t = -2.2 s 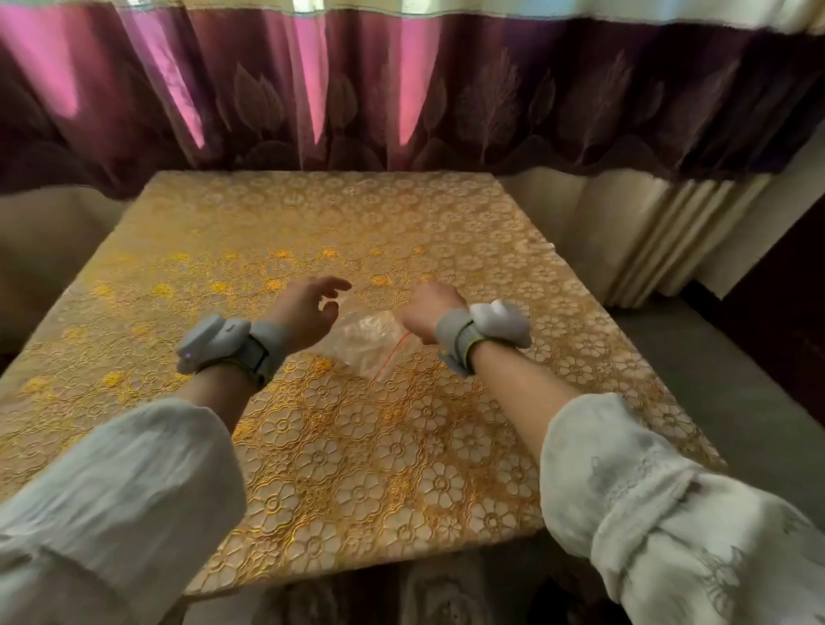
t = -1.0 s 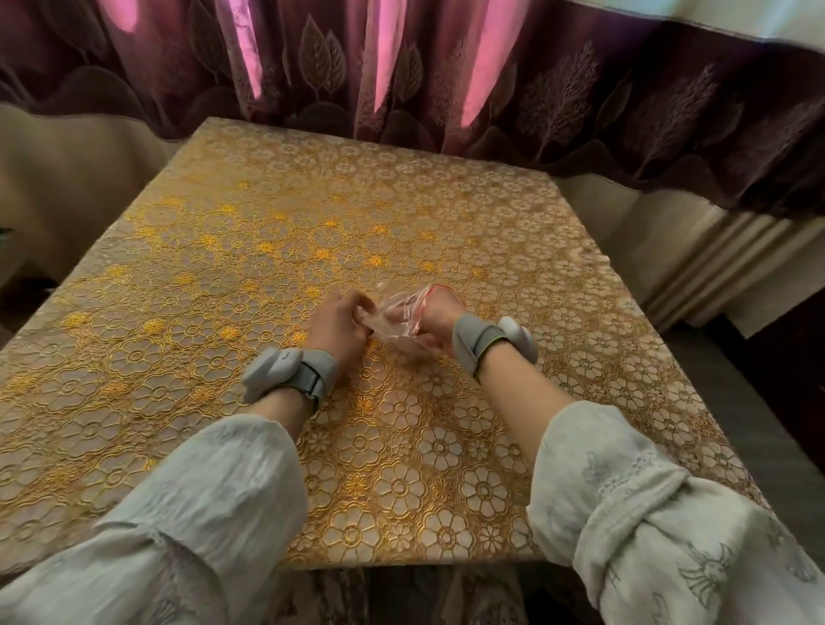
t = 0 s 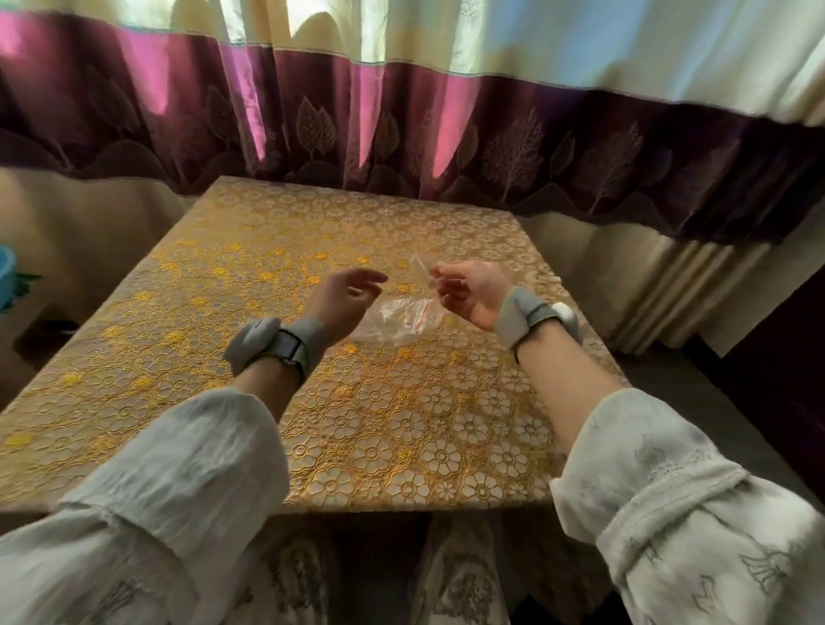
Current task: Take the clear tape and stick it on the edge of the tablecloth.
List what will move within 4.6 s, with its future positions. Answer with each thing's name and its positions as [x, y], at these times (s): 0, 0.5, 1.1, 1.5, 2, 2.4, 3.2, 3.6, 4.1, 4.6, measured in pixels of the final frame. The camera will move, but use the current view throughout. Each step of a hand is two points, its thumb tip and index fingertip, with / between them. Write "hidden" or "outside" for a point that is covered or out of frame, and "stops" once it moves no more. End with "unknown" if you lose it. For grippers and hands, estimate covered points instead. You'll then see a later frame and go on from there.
clear tape-like plastic clip: [420, 271] [307, 268] [102, 268] [65, 253] [80, 255] [87, 260] [102, 266] [101, 264] [110, 264] [126, 266]
left hand: [373, 290]/[388, 274] [300, 284]/[295, 269] [135, 279]/[140, 279] [98, 256]/[108, 263] [117, 265]/[114, 265] [125, 276]/[121, 272] [142, 286]/[137, 286] [144, 270]/[134, 274] [145, 273]/[123, 270] [144, 276]/[141, 275]
right hand: [439, 271]/[431, 274] [320, 259]/[319, 275] [125, 256]/[138, 269] [70, 238]/[90, 250] [104, 252]/[118, 255] [106, 261]/[124, 264] [116, 271]/[123, 267] [139, 248]/[142, 253] [165, 257]/[168, 246] [166, 257]/[166, 245]

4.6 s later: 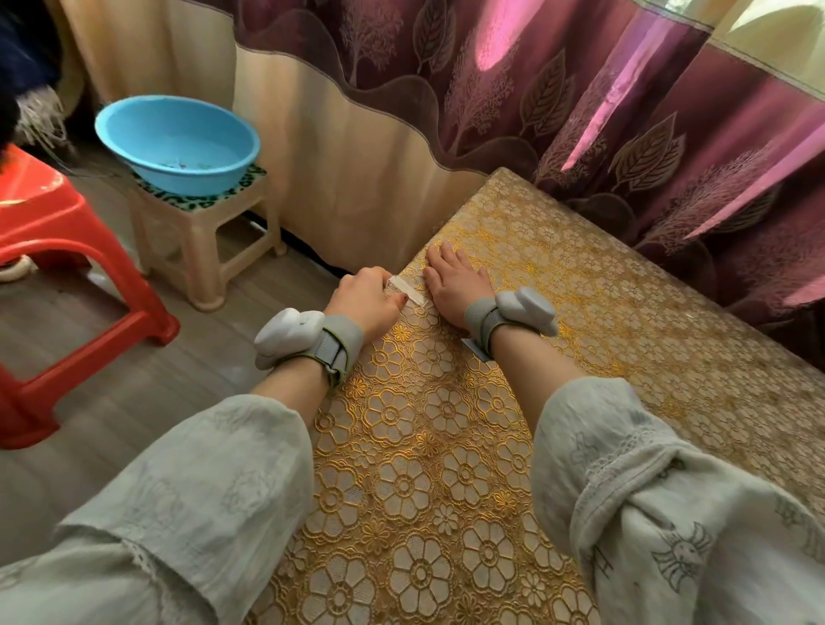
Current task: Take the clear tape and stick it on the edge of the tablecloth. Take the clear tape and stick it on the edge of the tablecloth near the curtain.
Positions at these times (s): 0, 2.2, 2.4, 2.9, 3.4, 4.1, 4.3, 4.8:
clear tape-like plastic clip: [406, 290] [499, 385] [499, 385] [499, 385] hidden hidden hidden hidden
clear tape-like plastic clip: hidden hidden hidden outside outside [733, 298] [727, 286] [713, 276]
left hand: [402, 292]/[392, 278] outside [705, 585]/[709, 578] outside outside [740, 293]/[730, 291] [725, 290]/[721, 288] [731, 281]/[707, 278]
right hand: [428, 267]/[429, 245] outside/[739, 619] outside outside outside [742, 289]/[732, 292] [729, 281]/[728, 283] [717, 273]/[710, 276]

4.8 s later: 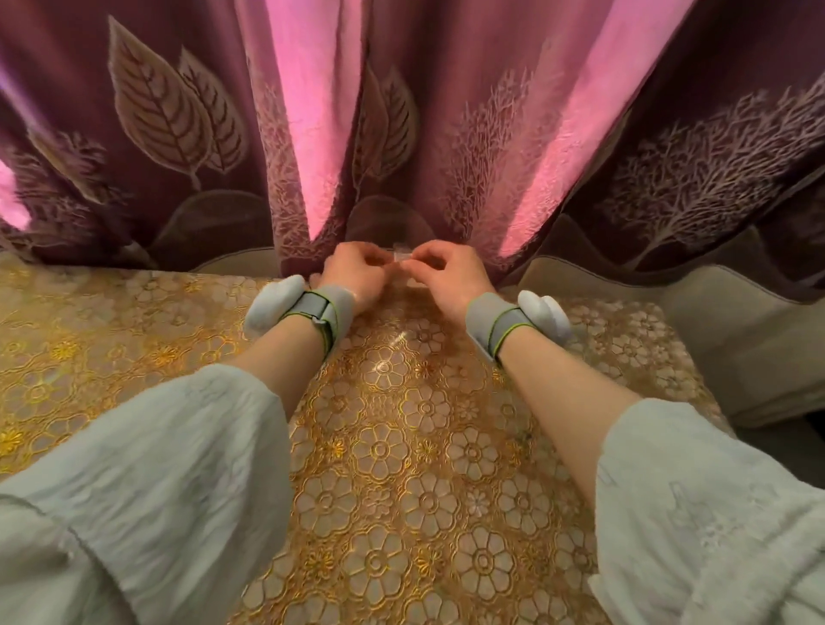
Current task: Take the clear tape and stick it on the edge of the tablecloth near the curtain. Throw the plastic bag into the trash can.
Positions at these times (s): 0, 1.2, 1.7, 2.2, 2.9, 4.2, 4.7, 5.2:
clear tape-like plastic clip: [401, 260] [407, 272] [408, 274] [402, 274] [404, 276] [406, 303] stops
right hand: [398, 258]/[401, 259] [397, 266]/[401, 279] [397, 276]/[401, 283] [401, 267]/[392, 265] [407, 249]/[405, 276] [419, 262]/[420, 268] [412, 358]/[415, 311] [430, 533]/[428, 459]

